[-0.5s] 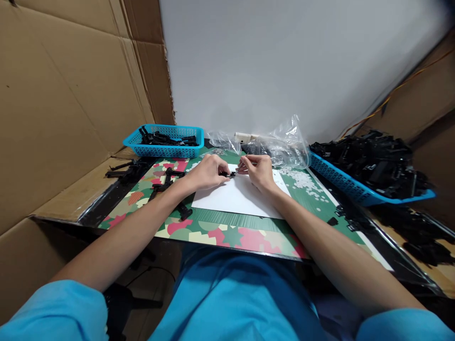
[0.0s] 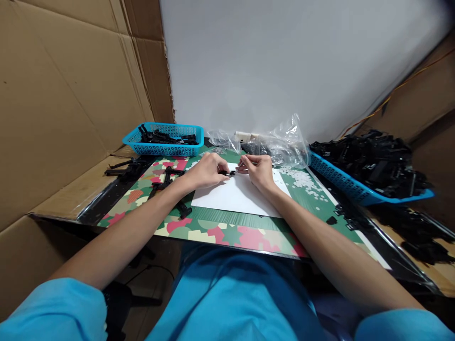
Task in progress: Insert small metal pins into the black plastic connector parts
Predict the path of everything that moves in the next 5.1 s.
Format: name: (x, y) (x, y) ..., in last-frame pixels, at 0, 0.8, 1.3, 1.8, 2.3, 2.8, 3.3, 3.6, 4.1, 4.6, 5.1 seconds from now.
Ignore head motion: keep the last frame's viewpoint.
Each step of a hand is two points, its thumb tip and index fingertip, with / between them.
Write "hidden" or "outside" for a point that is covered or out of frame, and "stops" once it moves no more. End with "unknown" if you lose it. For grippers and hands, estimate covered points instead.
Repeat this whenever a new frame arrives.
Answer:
black plastic connector: (230, 173) (231, 173) (230, 172) (229, 172) (228, 173) (228, 174) (228, 173) (223, 157) (238, 156) outside (430, 231)
left hand: (228, 178)/(230, 176) (230, 177)/(230, 176) (229, 174)/(229, 173) (229, 173)/(227, 173) (226, 173)/(227, 172) (226, 174)/(227, 172) (226, 173)/(227, 172) (226, 161)/(227, 157) (236, 160)/(232, 147) (230, 165)/(232, 163) (225, 163)/(226, 161)
right hand: (241, 155)/(240, 166) (239, 153)/(239, 167) (238, 154)/(237, 165) (237, 154)/(237, 163) (236, 153)/(236, 163) (237, 155)/(236, 164) (238, 153)/(237, 163) (249, 147)/(243, 153) (256, 156)/(251, 162) outside (454, 244)/(445, 237)

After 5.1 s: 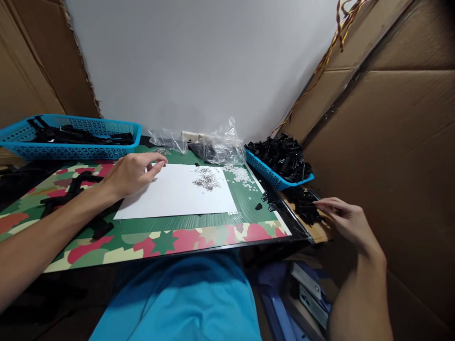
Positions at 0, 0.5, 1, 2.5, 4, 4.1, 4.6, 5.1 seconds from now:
black plastic connector: hidden hidden hidden hidden (142, 140) (142, 140) (167, 150) (165, 149)
left hand: (161, 165)/(165, 164) (151, 159)/(156, 157) (134, 155)/(137, 156) (99, 166)/(100, 172) (142, 149)/(145, 156) (141, 150)/(144, 156) (171, 161)/(173, 161) (171, 158)/(171, 162)
right hand: (319, 209)/(317, 205) (291, 175)/(280, 169) (195, 158)/(194, 162) (150, 178)/(149, 178) (152, 179)/(149, 180) (155, 179)/(150, 181) (170, 152)/(177, 158) (166, 152)/(176, 160)

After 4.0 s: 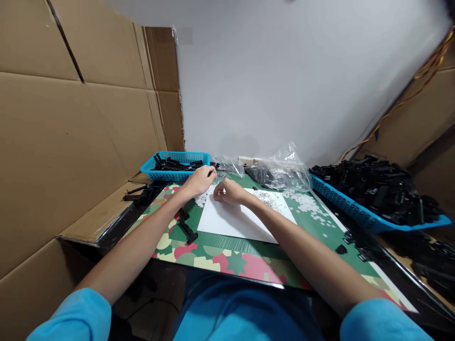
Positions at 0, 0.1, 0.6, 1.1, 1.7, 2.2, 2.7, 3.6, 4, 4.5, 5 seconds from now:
black plastic connector: (215, 168) (215, 168) (235, 177) (234, 176) (237, 181) (235, 198) stops
left hand: (214, 175)/(215, 180) (214, 175)/(215, 180) (239, 186)/(239, 186) (240, 184)/(239, 186) (239, 188)/(240, 189) (241, 201)/(242, 204) (243, 201)/(236, 209) (241, 204)/(240, 209) (240, 204)/(243, 202) stops
right hand: (219, 199)/(216, 199) (220, 199)/(217, 200) (240, 179)/(243, 183) (240, 180)/(244, 185) (241, 185)/(240, 186) (244, 198)/(242, 202) (249, 196)/(247, 198) (245, 196)/(247, 204) (251, 187)/(246, 188) (248, 180)/(247, 187) (245, 181)/(245, 190)

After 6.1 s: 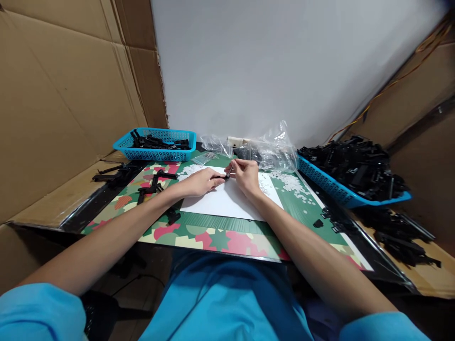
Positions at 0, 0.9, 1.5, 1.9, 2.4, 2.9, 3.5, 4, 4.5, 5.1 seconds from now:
black plastic connector: (222, 177) (222, 178) (216, 167) (217, 170) (221, 172) (221, 167) (224, 174) (224, 163) stops
left hand: (226, 182)/(223, 187) (227, 180)/(221, 188) (219, 171)/(223, 164) (219, 175)/(225, 164) (229, 174)/(232, 177) (228, 169)/(228, 177) (230, 180)/(235, 172) (222, 172)/(225, 156) stops
right hand: (230, 159)/(229, 169) (232, 159)/(230, 168) (242, 174)/(246, 179) (241, 184)/(243, 186) (231, 167)/(233, 171) (229, 165)/(231, 169) (231, 170)/(233, 174) (232, 172)/(226, 173) stops

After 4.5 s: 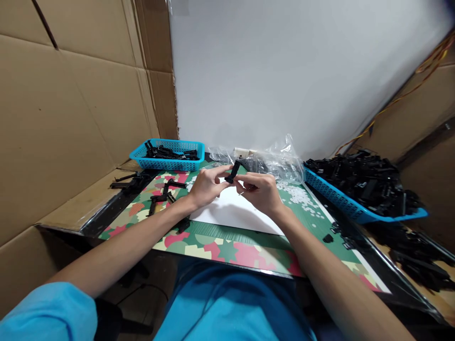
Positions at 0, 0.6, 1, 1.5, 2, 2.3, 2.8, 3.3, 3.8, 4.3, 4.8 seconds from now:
black plastic connector: (232, 173) (233, 174) (233, 174) (232, 174) (233, 172) (236, 176) (233, 184) (231, 186) stops
left hand: (230, 182)/(234, 167) (230, 183)/(236, 167) (228, 183)/(235, 168) (228, 182)/(233, 168) (234, 182)/(238, 169) (237, 184)/(240, 182) (231, 190)/(228, 191) (230, 193)/(231, 191) (229, 192)/(233, 190) (230, 192)/(230, 195) (231, 192)/(228, 197)
right hand: (240, 182)/(233, 184) (240, 183)/(233, 187) (240, 184)/(234, 187) (238, 183)/(233, 189) (236, 183)/(234, 172) (244, 173)/(243, 162) (245, 172)/(238, 176) (238, 178)/(237, 181) (232, 176)/(234, 178) stops

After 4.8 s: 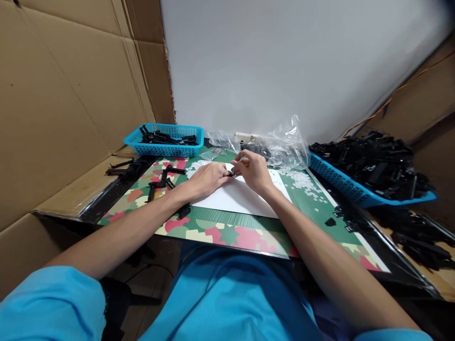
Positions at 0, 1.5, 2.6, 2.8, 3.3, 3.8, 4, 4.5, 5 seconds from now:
black plastic connector: (232, 173) (231, 173) (411, 221) outside (422, 218) hidden hidden hidden hidden
black plastic connector: (183, 211) (183, 211) (183, 211) (183, 211) (183, 211) (183, 211) (183, 211) (180, 206) (226, 178)
left hand: (232, 177)/(229, 183) (233, 178)/(225, 185) (232, 167)/(237, 163) (232, 171)/(238, 169) (232, 177)/(238, 176) (229, 174)/(236, 173) (223, 160)/(228, 158) (207, 147)/(211, 143) (226, 153)/(230, 152)

